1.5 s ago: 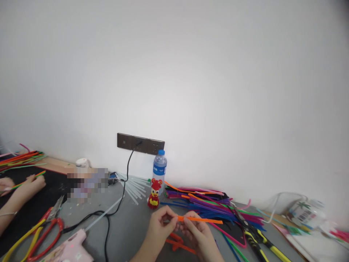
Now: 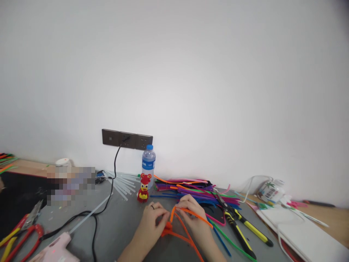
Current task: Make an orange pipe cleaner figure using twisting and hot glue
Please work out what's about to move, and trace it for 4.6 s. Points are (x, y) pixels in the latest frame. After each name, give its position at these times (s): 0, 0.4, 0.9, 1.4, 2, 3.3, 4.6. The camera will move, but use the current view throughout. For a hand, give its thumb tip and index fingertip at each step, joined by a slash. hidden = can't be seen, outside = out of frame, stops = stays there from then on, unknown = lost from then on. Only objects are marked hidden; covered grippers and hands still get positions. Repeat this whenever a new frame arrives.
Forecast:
orange pipe cleaner: (187, 211) (185, 218) (182, 227) (176, 226) (182, 213) (179, 215) (175, 217)
left hand: (167, 213)/(171, 220) (173, 215)/(168, 221) (168, 209)/(161, 218) (165, 205)/(161, 215) (169, 215)/(169, 216) (180, 240)/(170, 227) (174, 224)/(169, 223)
right hand: (177, 207)/(175, 212) (172, 213)/(169, 217) (170, 217)/(171, 224) (166, 221)/(167, 224) (173, 210)/(173, 216) (173, 218)/(175, 221) (171, 217)/(174, 219)

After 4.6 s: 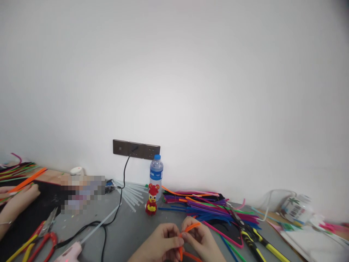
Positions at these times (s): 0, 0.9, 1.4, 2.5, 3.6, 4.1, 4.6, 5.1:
orange pipe cleaner: (185, 231) (178, 235) (179, 228) (179, 228) (180, 242) (174, 247) (174, 238) (172, 231)
left hand: (185, 239)/(180, 239) (178, 222)/(174, 233) (176, 220)/(173, 226) (178, 227)/(177, 228) (184, 240)/(175, 240) (182, 242)/(175, 242) (179, 227)/(173, 230) (175, 221)/(172, 221)
right hand: (182, 232)/(184, 234) (182, 230)/(181, 235) (178, 233)/(173, 227) (180, 228)/(175, 233) (182, 237)/(180, 242) (177, 233)/(181, 238) (179, 230)/(180, 237) (177, 232)/(172, 233)

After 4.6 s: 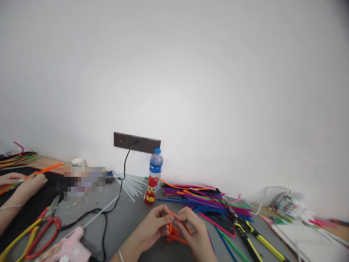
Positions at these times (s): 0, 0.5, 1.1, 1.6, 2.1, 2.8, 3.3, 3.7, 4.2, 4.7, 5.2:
orange pipe cleaner: (171, 226) (170, 220) (173, 221) (173, 219) (173, 218) (174, 223) stops
orange pipe cleaner: (181, 240) (181, 240) (181, 240) (181, 240) (176, 238) (185, 207) (190, 213) (180, 214) (180, 216) (181, 217) (181, 222)
left hand: (176, 217)/(170, 219) (172, 211)/(170, 211) (176, 216)/(169, 219) (175, 221)/(173, 221) (170, 216)/(170, 218) (170, 220)/(173, 220) (171, 210)/(172, 206) (171, 209)/(172, 209) (175, 217)/(173, 217) (174, 215)/(170, 216) (181, 243)/(170, 221)
right hand: (176, 220)/(177, 226) (173, 221)/(169, 222) (172, 220)/(174, 225) (177, 218)/(177, 225) (180, 242)/(178, 241) (190, 211)/(190, 214) (190, 214)/(188, 211) (188, 210)/(182, 218) (185, 212)/(181, 218) (185, 212)/(181, 218) (184, 213)/(177, 224)

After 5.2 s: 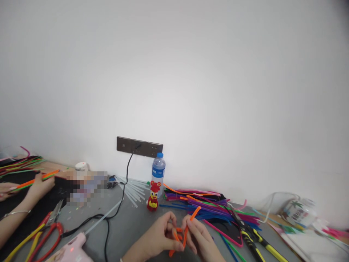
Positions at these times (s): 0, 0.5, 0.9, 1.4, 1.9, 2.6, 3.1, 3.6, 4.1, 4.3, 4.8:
orange pipe cleaner: (187, 229) (189, 222) (200, 224) (197, 234) (198, 227) (198, 224) (200, 217) (196, 220) (195, 221) (197, 225) (193, 222)
left hand: (185, 252)/(174, 228) (182, 229)/(176, 225) (179, 234)/(181, 226) (179, 237)/(178, 236) (179, 221)/(173, 225) (172, 226)/(179, 227) (173, 229)/(178, 229) (176, 226)/(178, 221) (176, 224)/(180, 222) (176, 225)/(180, 224) (177, 225)/(180, 226)
right hand: (188, 220)/(182, 232) (189, 219)/(185, 226) (186, 219)/(196, 229) (178, 226)/(187, 232) (184, 219)/(184, 235) (187, 220)/(192, 229) (189, 216)/(189, 217) (188, 219)/(189, 221) (185, 222)/(187, 224) (184, 223)/(186, 227) (187, 225)/(186, 227)

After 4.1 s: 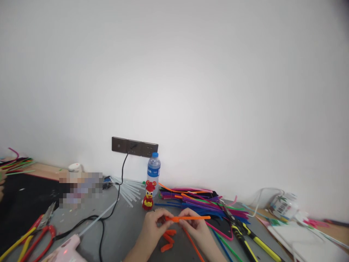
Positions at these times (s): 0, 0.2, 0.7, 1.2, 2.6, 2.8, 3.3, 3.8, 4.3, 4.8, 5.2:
orange pipe cleaner: (188, 218) (190, 221) (186, 219) (182, 226) (181, 233) (182, 221) (184, 219) (183, 218) (182, 227) (177, 225) (177, 227)
left hand: (170, 222)/(174, 220) (171, 222)/(174, 222) (171, 222)/(174, 223) (171, 228)/(175, 228) (183, 259)/(175, 257) (182, 240)/(179, 241) (174, 228)/(175, 237) (173, 230)/(176, 240) (174, 219)/(172, 221) (172, 215)/(169, 218) (176, 226)/(173, 222)
right hand: (179, 219)/(180, 222) (178, 220)/(179, 224) (181, 222)/(179, 224) (180, 227)/(178, 230) (179, 240)/(177, 235) (179, 225)/(179, 220) (179, 219)/(183, 221) (178, 218)/(181, 221) (176, 223)/(180, 233) (175, 225)/(176, 233) (176, 228)/(180, 235)

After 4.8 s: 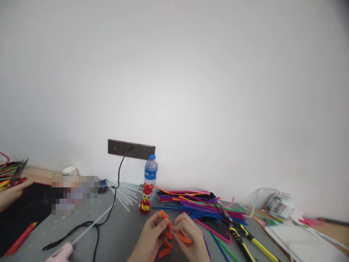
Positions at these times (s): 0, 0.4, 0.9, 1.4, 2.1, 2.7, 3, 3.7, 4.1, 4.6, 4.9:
orange pipe cleaner: (174, 229) (175, 232) (176, 249) (176, 243) (177, 223) (176, 222) (176, 222) (169, 220) (167, 219) (173, 233) (175, 235)
left hand: (169, 219)/(167, 222) (174, 231)/(170, 226) outside/(178, 223) (178, 260)/(174, 228) (171, 234)/(170, 215) (169, 230)/(171, 220) (167, 226)/(169, 225) (170, 223)/(174, 225) (170, 223)/(172, 225) (175, 241)/(175, 249) (176, 241)/(173, 246)
right hand: (172, 229)/(173, 238) (174, 233)/(178, 239) (180, 258)/(175, 247) (178, 251)/(173, 245) (175, 224)/(176, 224) (178, 220)/(177, 222) (178, 222)/(178, 221) (177, 230)/(173, 236) (175, 231)/(171, 235) (172, 247)/(172, 228) (173, 248)/(171, 231)

